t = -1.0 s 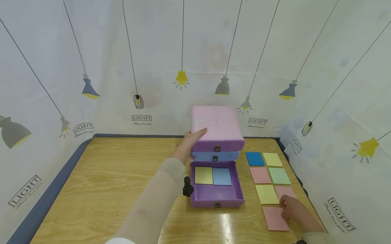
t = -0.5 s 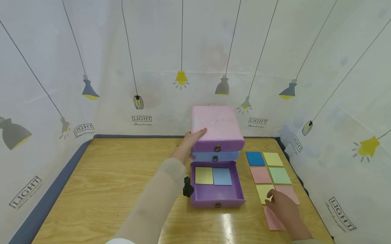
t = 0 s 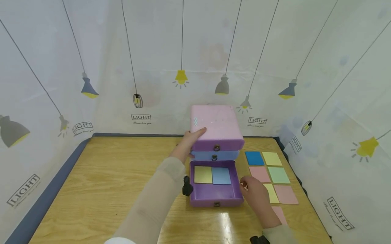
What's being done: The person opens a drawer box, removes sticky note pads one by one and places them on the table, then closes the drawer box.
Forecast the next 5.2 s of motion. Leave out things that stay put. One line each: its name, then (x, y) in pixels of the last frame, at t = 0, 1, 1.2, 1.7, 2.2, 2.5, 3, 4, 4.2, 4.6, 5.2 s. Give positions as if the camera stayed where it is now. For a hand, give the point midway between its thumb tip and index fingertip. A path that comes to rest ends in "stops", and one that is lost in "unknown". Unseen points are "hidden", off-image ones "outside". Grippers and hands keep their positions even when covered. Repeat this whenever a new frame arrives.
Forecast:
light blue sticky note pad: (221, 176) (220, 176) (220, 176) (220, 178) (221, 177) (222, 178) (230, 179) (280, 194) (288, 201) (295, 211) (299, 218)
right hand: (239, 182) (222, 175) (221, 174) (221, 177) (224, 173) (225, 176) (231, 176) (284, 188) (292, 195) (299, 204) (302, 211)

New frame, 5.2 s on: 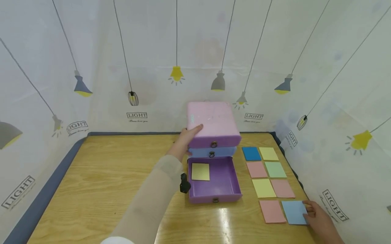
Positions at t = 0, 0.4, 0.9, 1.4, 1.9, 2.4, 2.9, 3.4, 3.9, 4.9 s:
yellow sticky note pad: (200, 171) (200, 171) (200, 171) (200, 171) (200, 171) (200, 171) (200, 171) (200, 172) (201, 175) (223, 180)
right hand: (299, 204) (297, 206) (294, 205) (277, 193) (251, 178) (221, 171) (207, 170) (203, 171) (205, 169) (226, 169)

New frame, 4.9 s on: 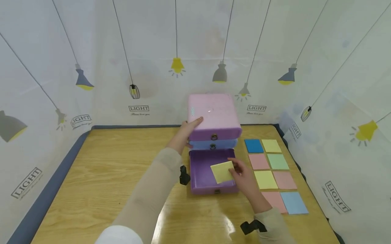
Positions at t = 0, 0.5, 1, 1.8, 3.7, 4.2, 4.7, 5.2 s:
yellow sticky note pad: (223, 172) (248, 179) (269, 194) (286, 217) hidden (293, 224) stops
right hand: (227, 162) (253, 169) (272, 182) (286, 202) unknown

